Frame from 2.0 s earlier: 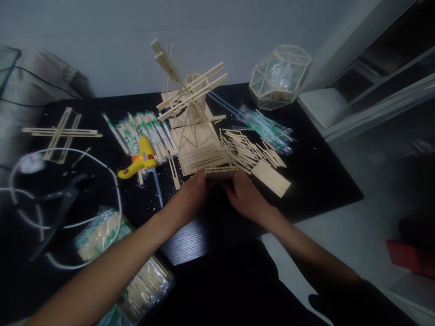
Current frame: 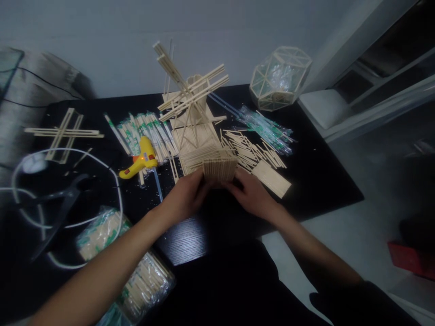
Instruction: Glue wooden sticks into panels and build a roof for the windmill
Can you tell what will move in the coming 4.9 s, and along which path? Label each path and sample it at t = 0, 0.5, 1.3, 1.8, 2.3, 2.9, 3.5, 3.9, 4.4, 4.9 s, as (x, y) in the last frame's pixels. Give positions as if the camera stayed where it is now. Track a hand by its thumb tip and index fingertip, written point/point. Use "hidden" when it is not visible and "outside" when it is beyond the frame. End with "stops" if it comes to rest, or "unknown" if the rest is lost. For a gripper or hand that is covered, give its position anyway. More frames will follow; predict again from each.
wooden stick panel: (220, 170) (221, 183) (218, 187) (218, 186) (217, 187) (215, 188) (210, 187) stops
wooden stick panel: (220, 172) (220, 185) (219, 189) (219, 188) (220, 188) (223, 187) (233, 187) (231, 188) (227, 192) (227, 192)
left hand: (211, 183)/(210, 183) (218, 191)/(220, 187) (218, 186)/(216, 184) (220, 186)/(219, 179) (217, 184)/(216, 187) (215, 183)/(217, 183) (204, 180)/(201, 188) (203, 178)/(192, 189) (203, 179)/(192, 191) (203, 178)/(192, 193)
right hand: (224, 182)/(221, 180) (221, 182)/(220, 180) (218, 186)/(220, 182) (220, 184)/(229, 172) (218, 188)/(223, 174) (218, 194)/(219, 171) (231, 187)/(236, 165) (232, 189)/(237, 164) (250, 180)/(255, 165) (266, 181)/(273, 164)

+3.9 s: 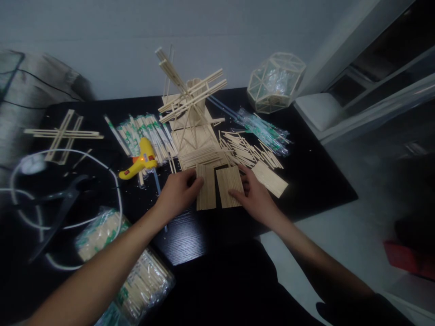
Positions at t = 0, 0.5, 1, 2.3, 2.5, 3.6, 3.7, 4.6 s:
wooden stick panel: (206, 187) (206, 189) (207, 188) (210, 195) (210, 195) (209, 193) (208, 192) (213, 192)
wooden stick panel: (269, 179) (269, 179) (271, 180) (233, 192) (232, 192) (228, 189) stops
left hand: (202, 178)/(191, 189) (202, 179)/(191, 191) (202, 179)/(191, 193) (205, 186)/(189, 199) (205, 185)/(189, 199) (204, 181)/(193, 200) (204, 181)/(193, 200) (218, 183)/(206, 194)
right hand: (230, 189)/(235, 164) (248, 180)/(253, 166) (264, 181)/(270, 164) (235, 185)/(237, 180) (235, 184)/(238, 182) (223, 188)/(228, 169) (222, 187)/(229, 168) (231, 192)/(234, 179)

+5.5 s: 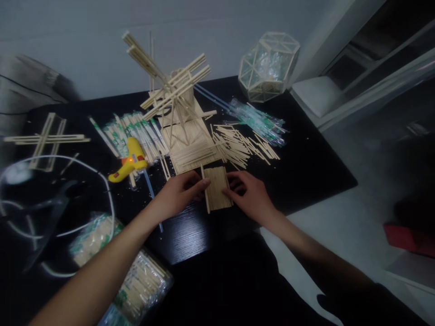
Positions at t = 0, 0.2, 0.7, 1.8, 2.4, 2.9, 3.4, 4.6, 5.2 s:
wooden stick panel: (205, 189) (205, 189) (205, 189) (204, 189) (204, 189) (204, 190) (205, 189) (211, 188) (214, 188)
right hand: (224, 189)/(225, 178) (224, 189)/(224, 180) (218, 211)/(217, 179) (217, 209)/(216, 183) (216, 210)/(216, 185) (215, 207)/(216, 185) (215, 206)/(216, 185) (220, 206)/(217, 180) (228, 200)/(221, 176)

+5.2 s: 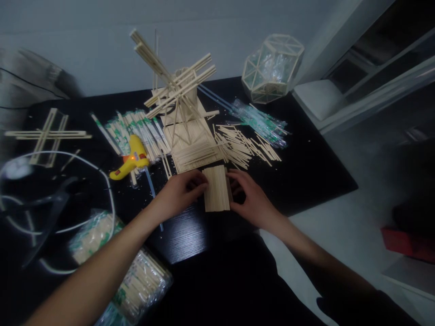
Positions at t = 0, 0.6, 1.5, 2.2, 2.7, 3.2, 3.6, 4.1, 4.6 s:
wooden stick panel: (215, 188) (197, 188) (197, 190) (203, 188) (205, 191) (204, 181) (204, 180) (200, 183) (199, 180)
wooden stick panel: hidden (218, 188) (223, 190) (218, 184) (211, 189) (207, 180) (207, 180) (203, 183) (202, 180)
wooden stick panel: (228, 187) (219, 187) (225, 189) (222, 182) (215, 187) (210, 181) (210, 181) stops
left hand: (208, 185)/(207, 186) (204, 179)/(198, 179) (195, 178)/(190, 180) (205, 178)/(207, 172) (210, 189)/(207, 182) (214, 205)/(203, 172) (214, 203)/(208, 163) (213, 204)/(203, 168) (211, 201)/(203, 163)
right hand: (229, 201)/(223, 176) (205, 200)/(215, 173) (222, 199)/(224, 171) (208, 186)/(219, 158) (204, 194)/(211, 161) (203, 208)/(205, 163) (203, 201)/(205, 163) (204, 203)/(204, 167) (210, 201)/(206, 174)

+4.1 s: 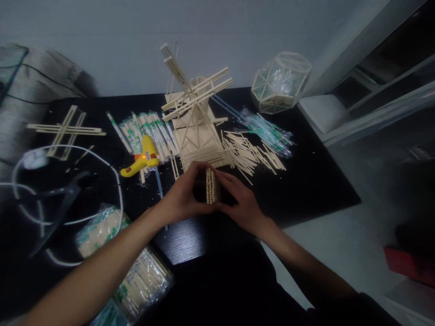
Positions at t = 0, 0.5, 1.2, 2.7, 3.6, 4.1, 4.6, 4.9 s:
wooden stick panel: (208, 186) (208, 182) (214, 182) (224, 177) (223, 180) (223, 180) (225, 179) (226, 178)
wooden stick panel: (211, 186) (211, 183) (216, 184) (224, 180) (223, 183) (223, 182) (225, 180) (226, 180)
wooden stick panel: (214, 186) (215, 184) (218, 186) (224, 183) (223, 185) (223, 185) (225, 183) (226, 184)
left hand: (219, 207)/(212, 171) (218, 204)/(213, 166) (220, 204)/(210, 168) (211, 187)/(208, 181) (208, 191)/(210, 183) (205, 186)/(205, 183) (207, 185)/(204, 188) (209, 186)/(207, 186)
right hand: (210, 205)/(213, 170) (216, 204)/(215, 177) (222, 203)/(221, 182) (224, 188)/(234, 171) (219, 187)/(228, 174) (220, 186)/(231, 180) (223, 186)/(235, 177) (225, 186)/(233, 176)

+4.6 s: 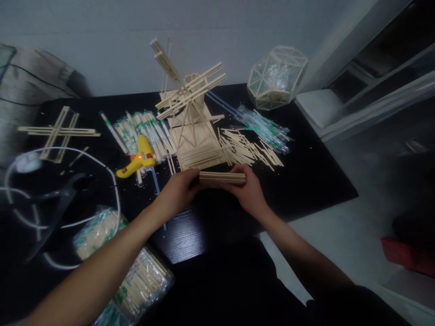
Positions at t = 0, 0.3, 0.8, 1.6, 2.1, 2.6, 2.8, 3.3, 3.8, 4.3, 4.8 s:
wooden stick panel: (222, 177) (224, 176) (224, 177) (223, 178) (223, 184) (223, 186) (223, 193) (221, 192) (219, 193) (214, 194) (211, 196)
wooden stick panel: (222, 178) (224, 178) (224, 179) (223, 180) (223, 185) (223, 185) (224, 193) (222, 191) (224, 191) (271, 184) (272, 182)
wooden stick panel: (222, 181) (224, 181) (224, 182) (223, 183) (223, 187) (223, 186) (224, 192) (222, 190) (222, 190) (267, 184) (270, 182)
left hand: (205, 184)/(202, 186) (207, 184)/(205, 184) (206, 184)/(203, 185) (205, 186)/(203, 187) (213, 196)/(214, 186) (212, 195)/(207, 183) (209, 187)/(204, 172) (220, 218)/(220, 173) (218, 217)/(223, 171) (212, 215)/(220, 177) (198, 175)/(200, 168)
right hand: (220, 184)/(233, 175) (222, 184)/(231, 173) (221, 185)/(231, 177) (221, 186)/(231, 177) (224, 188)/(234, 173) (231, 182)/(237, 168) (230, 196)/(227, 180) (222, 200)/(224, 188) (225, 184)/(229, 192) (277, 176)/(280, 184) (279, 176)/(280, 180)

